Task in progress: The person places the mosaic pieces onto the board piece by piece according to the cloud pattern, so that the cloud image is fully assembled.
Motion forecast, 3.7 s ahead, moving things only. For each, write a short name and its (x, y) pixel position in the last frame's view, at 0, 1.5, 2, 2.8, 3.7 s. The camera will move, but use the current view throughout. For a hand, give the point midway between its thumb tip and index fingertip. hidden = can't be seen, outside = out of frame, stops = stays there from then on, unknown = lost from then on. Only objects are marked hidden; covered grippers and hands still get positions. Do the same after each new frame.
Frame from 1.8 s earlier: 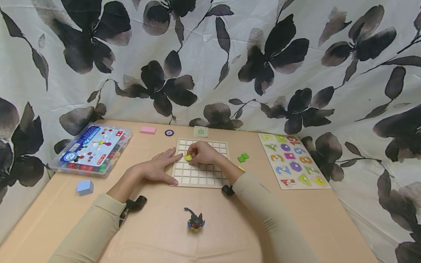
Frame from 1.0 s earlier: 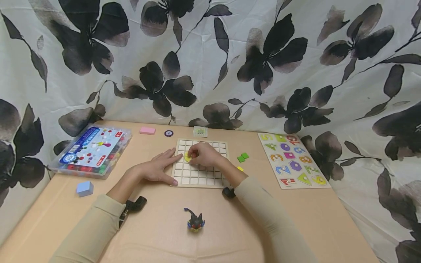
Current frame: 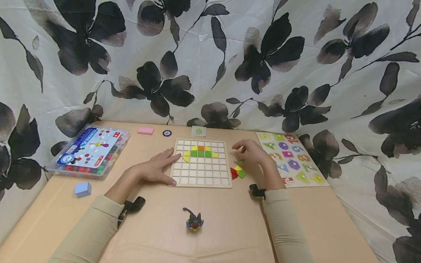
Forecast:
green square tile: hidden (229, 146) (208, 146) (195, 158) (194, 159)
right hand: (233, 153) (228, 145) (208, 146) (194, 159) (203, 150)

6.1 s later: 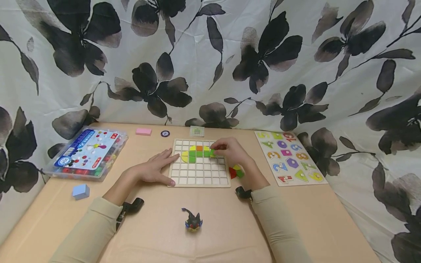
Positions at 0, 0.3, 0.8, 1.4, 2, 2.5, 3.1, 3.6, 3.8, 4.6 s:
green square tile: (212, 152) (201, 158) stops
green square tile: (240, 173) (240, 173) (240, 173) (240, 173) (240, 173) (240, 173) (239, 174) (241, 172) (240, 172) (221, 155)
right hand: (211, 151) (199, 156) (196, 158) (195, 160) (202, 154) (227, 151) (239, 175) (240, 174) (240, 172) (221, 153)

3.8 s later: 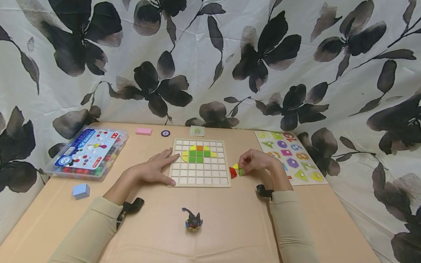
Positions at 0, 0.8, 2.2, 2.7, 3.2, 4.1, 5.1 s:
green square tile: (241, 172) (221, 154) (207, 159) stops
yellow quarter-circle tile: (236, 167) (236, 167) (236, 167) (236, 167) (236, 167) (235, 162) (214, 159)
right hand: (240, 171) (221, 153) (207, 159) (224, 152) (235, 164) (234, 162) (212, 159)

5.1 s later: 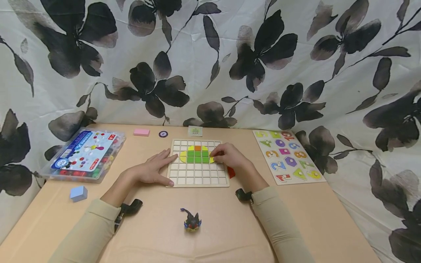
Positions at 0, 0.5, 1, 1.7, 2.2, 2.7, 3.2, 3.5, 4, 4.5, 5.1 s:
red triangle tile: (233, 172) (233, 172) (233, 172) (233, 172) (233, 171) (236, 168) (234, 164) (229, 155) (203, 158) (190, 167) (190, 167)
right hand: (210, 159) (209, 160) (210, 158) (227, 167) (230, 170) (234, 169) (233, 166) (227, 156) (202, 158) (189, 167) (189, 167)

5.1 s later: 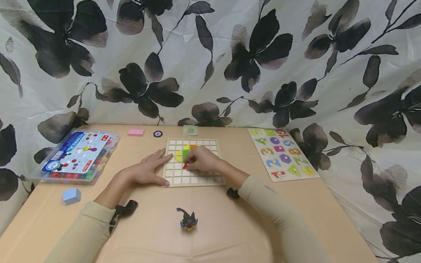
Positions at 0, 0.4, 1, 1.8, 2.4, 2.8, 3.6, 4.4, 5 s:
red triangle tile: (225, 167) (225, 167) (225, 167) (225, 167) (223, 157) (213, 157) (193, 166) stops
right hand: (184, 167) (203, 153) (222, 164) (222, 168) (221, 158) (212, 158) (191, 168) (195, 164) (220, 160)

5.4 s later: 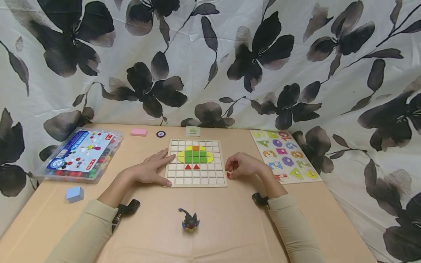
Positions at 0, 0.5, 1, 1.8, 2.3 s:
red triangle tile: (229, 175) (228, 172) (227, 163) (205, 165) hidden
right hand: (227, 175) (227, 172) (225, 163) (203, 166) unknown

